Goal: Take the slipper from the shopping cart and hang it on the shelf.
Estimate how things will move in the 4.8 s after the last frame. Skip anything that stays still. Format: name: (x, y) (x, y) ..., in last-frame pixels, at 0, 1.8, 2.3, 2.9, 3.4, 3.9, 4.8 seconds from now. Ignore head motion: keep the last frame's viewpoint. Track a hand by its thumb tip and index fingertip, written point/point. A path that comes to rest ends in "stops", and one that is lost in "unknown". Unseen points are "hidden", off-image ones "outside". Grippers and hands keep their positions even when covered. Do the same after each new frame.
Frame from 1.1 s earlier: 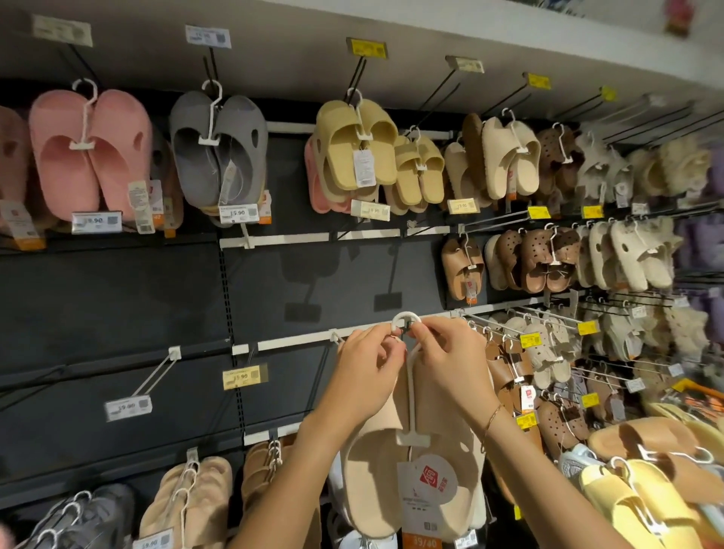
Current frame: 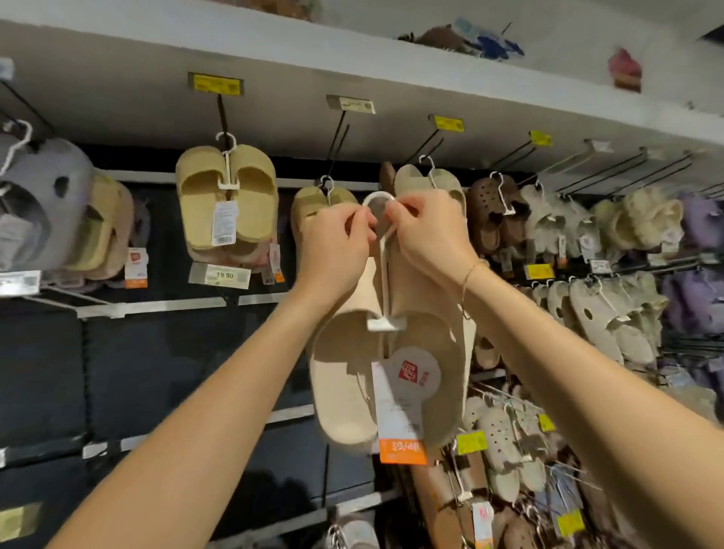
cream slipper pair: (390, 340) (338, 223) hidden hidden hidden hidden hidden
left hand: (360, 209)/(374, 233) (326, 173)/(322, 175) unknown
right hand: (391, 198)/(382, 222) (347, 165)/(344, 169) unknown

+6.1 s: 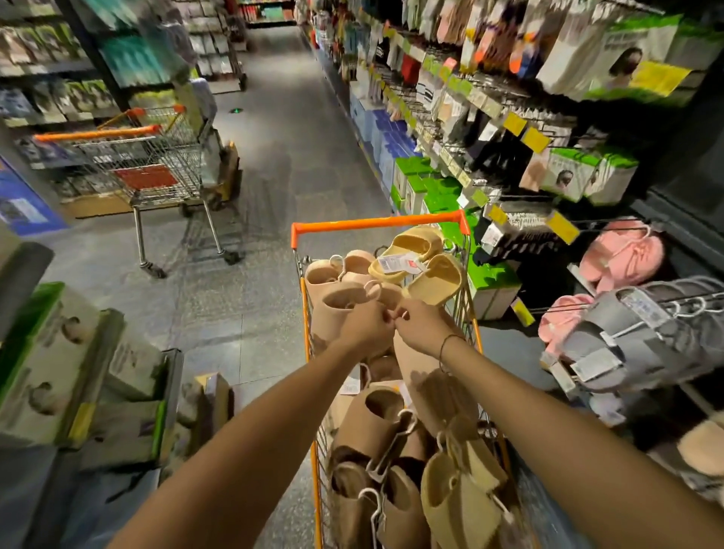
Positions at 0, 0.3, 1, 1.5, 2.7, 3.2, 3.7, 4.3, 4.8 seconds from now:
yellow slipper pair with white tag: (419, 268) (419, 268) (419, 268) (421, 265) (429, 242) (447, 199) (646, 75) hidden hidden
left hand: (390, 317)/(387, 332) (390, 310)/(386, 316) (387, 286)/(378, 266) (387, 282)/(381, 277) (419, 261)/(422, 267) (431, 204)/(420, 205) outside unknown
right hand: (401, 318)/(396, 323) (400, 309)/(393, 314) (395, 289)/(398, 280) (401, 280)/(404, 274) (445, 243)/(445, 250) (463, 201)/(457, 212) outside/(700, 59) unknown

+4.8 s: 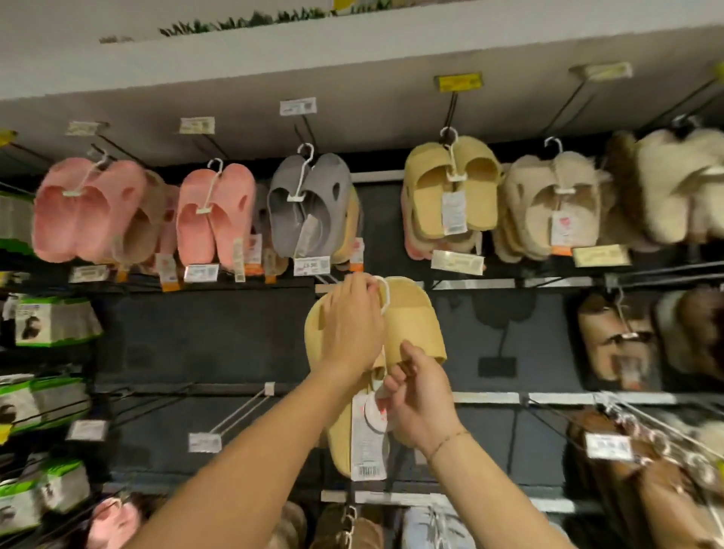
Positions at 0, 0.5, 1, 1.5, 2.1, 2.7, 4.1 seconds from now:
yellow slipper pair with white tag: (379, 360) (539, 330) (617, 279) (559, 223) (549, 182) (540, 206) hidden
left hand: (368, 285)/(375, 291) (527, 245)/(544, 243) (623, 181)/(635, 183) (585, 135)/(586, 129) (564, 100)/(562, 92) (561, 143)/(561, 138) outside
right hand: (397, 345)/(406, 362) (587, 322)/(570, 330) (647, 197)/(636, 208) (598, 151)/(587, 175) (588, 108)/(586, 115) (565, 152)/(565, 155) outside

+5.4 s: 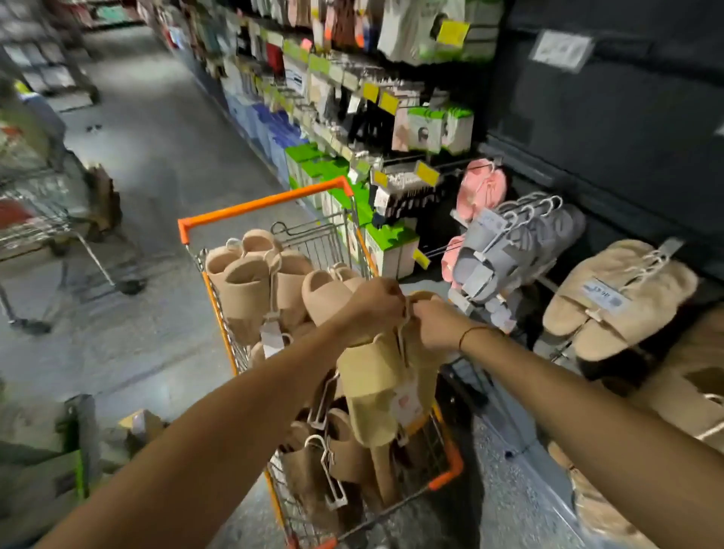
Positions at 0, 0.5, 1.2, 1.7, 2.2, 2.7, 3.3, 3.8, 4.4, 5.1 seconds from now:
yellow slipper pair with orange tag: (390, 374) outside hidden hidden hidden hidden hidden hidden outside outside
left hand: (398, 302)/(401, 304) outside unknown
right hand: (415, 326)/(402, 317) outside unknown

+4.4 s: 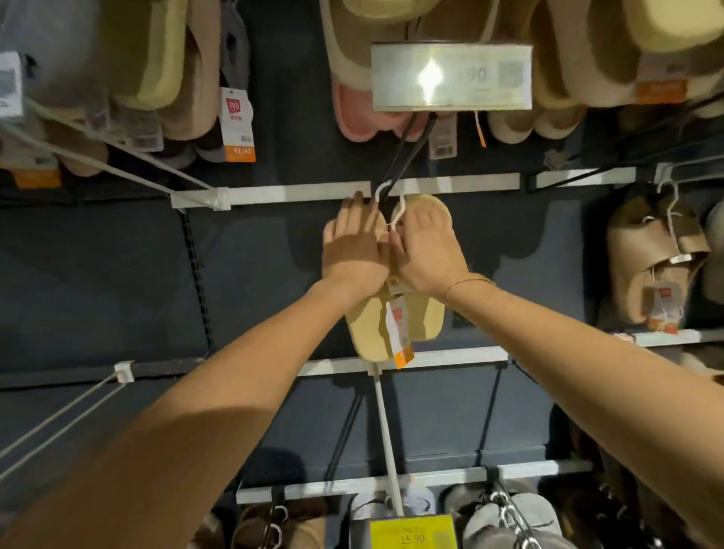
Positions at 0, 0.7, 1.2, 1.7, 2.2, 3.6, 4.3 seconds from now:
yellow slipper pair with orange tag: (396, 283) (374, 317) stops
left hand: (383, 233)/(372, 201) (364, 347)/(354, 341) unknown
right hand: (393, 231)/(400, 229) (390, 335)/(416, 354) unknown

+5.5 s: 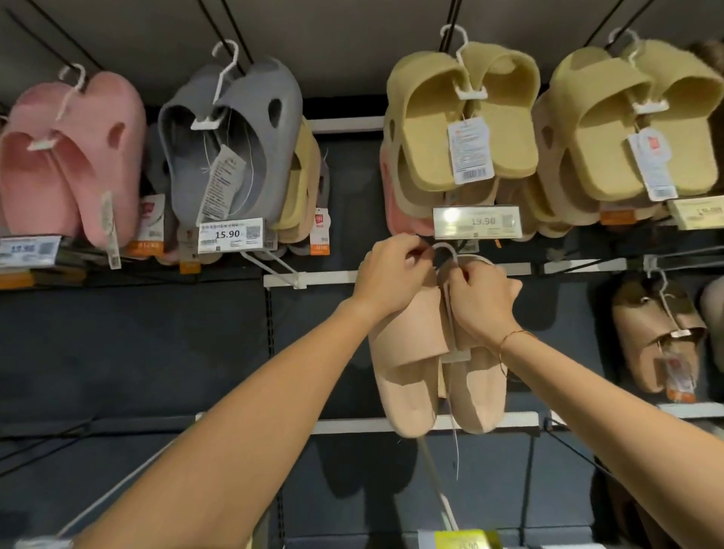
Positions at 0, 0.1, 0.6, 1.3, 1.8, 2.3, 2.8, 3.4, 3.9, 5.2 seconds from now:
beige slipper pair with white tag: (439, 349) (440, 347) (441, 348) (472, 328) (435, 344) (443, 359) stops
left hand: (431, 253)/(435, 257) (432, 254)/(432, 259) (435, 263)/(431, 266) (460, 240)/(464, 241) (438, 311)/(427, 274) (343, 455)/(338, 456) unknown
right hand: (460, 264)/(446, 283) (460, 267)/(448, 282) (454, 271)/(444, 288) (487, 255)/(480, 271) (441, 293)/(443, 299) (371, 452)/(385, 455) unknown

